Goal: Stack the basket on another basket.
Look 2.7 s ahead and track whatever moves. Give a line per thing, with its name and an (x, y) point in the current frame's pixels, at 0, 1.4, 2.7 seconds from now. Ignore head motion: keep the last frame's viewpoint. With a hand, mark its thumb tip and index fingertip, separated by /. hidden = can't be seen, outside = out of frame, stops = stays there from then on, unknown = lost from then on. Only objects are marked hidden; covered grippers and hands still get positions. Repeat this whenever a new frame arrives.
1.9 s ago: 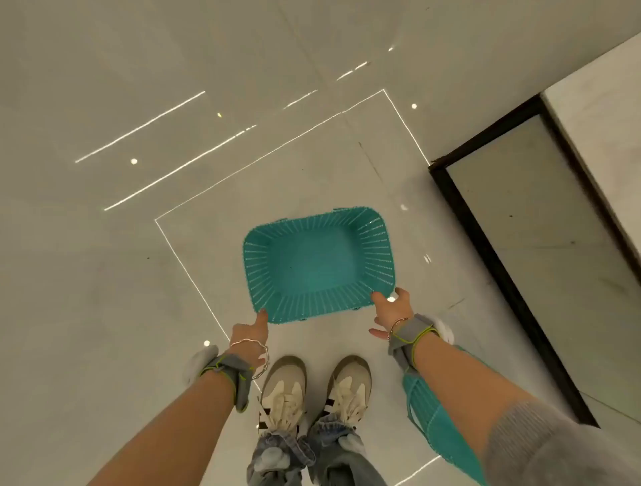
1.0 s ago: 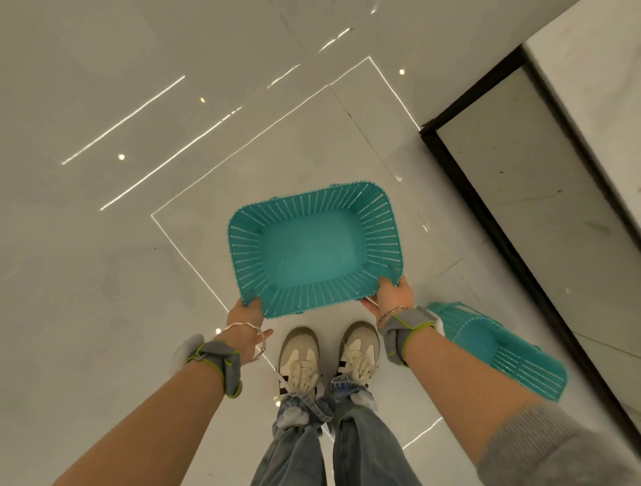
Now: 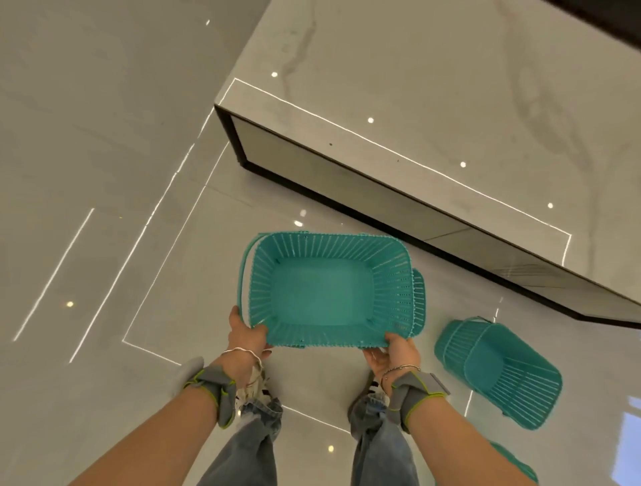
teal plastic basket: (329, 291) (384, 295) (380, 299)
left hand: (261, 329)/(236, 306) (339, 327)/(315, 322) (361, 333)/(336, 319)
right hand: (383, 336)/(387, 327) (430, 325)/(433, 330) (438, 328)/(440, 338)

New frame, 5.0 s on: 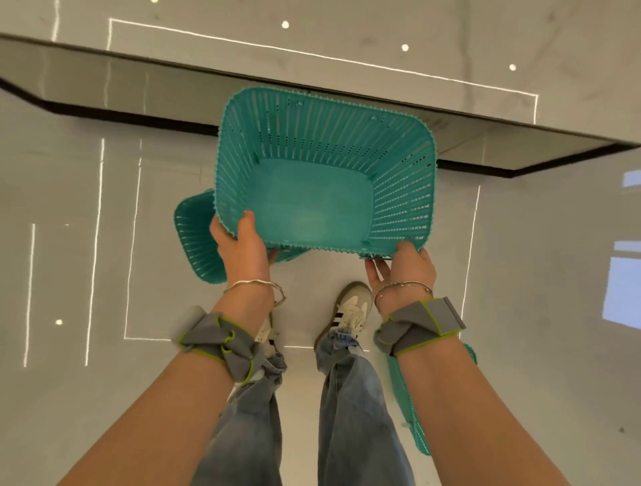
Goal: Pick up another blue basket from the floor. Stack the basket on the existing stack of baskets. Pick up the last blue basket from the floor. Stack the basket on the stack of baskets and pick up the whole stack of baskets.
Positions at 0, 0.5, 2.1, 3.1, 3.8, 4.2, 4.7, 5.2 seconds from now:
teal plastic basket: (324, 175) (248, 206) (265, 223) (219, 193) stops
teal plastic basket: (411, 401) (411, 401) (411, 401) (411, 401) (433, 380) (451, 371) (427, 294) (283, 217)
left hand: (248, 216)/(225, 208) (131, 255)/(137, 260) (194, 279)/(196, 294) (360, 355)/(357, 356) (404, 370)/(397, 366) (413, 369)/(408, 356) (371, 331)/(373, 319) (230, 282)/(214, 266)
right hand: (394, 248)/(394, 235) (288, 221)/(291, 224) (297, 246)/(298, 251) (453, 419)/(452, 413) (423, 437)/(412, 439) (446, 436)/(440, 427) (453, 357)/(466, 346) (373, 265)/(356, 271)

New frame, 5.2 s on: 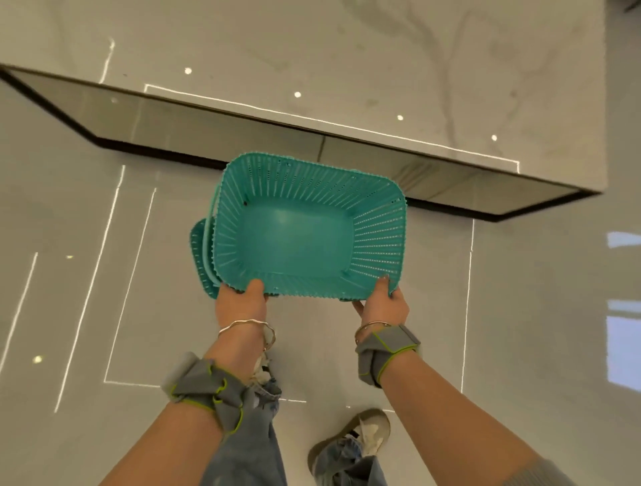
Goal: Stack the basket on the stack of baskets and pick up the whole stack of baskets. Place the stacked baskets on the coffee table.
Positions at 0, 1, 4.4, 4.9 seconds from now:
teal plastic basket: (202, 259) hidden hidden outside
teal plastic basket: (309, 228) (243, 214) outside outside
left hand: (261, 278)/(245, 268) (168, 244)/(157, 249) unknown
right hand: (382, 277)/(368, 280) (315, 203)/(313, 203) outside outside

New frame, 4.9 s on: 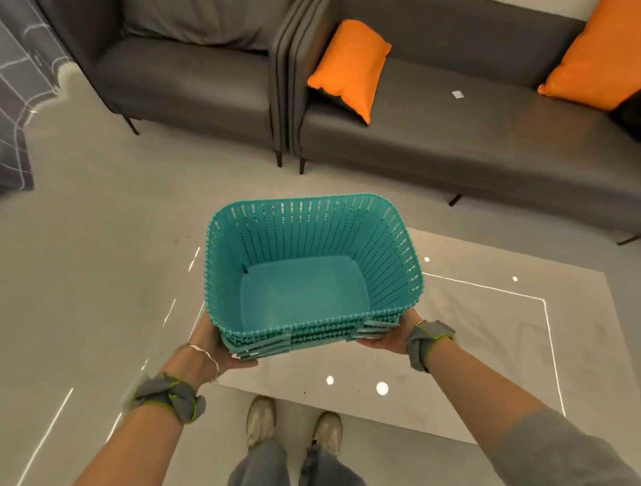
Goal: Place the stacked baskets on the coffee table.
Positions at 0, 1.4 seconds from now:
teal plastic basket: (319, 337) (311, 252)
teal plastic basket: (319, 344) (310, 257)
teal plastic basket: (319, 331) (312, 249)
teal plastic basket: (312, 268) (321, 207)
left hand: (231, 301)/(254, 314) (269, 217)/(277, 229)
right hand: (382, 293)/(359, 306) (354, 250)/(343, 249)

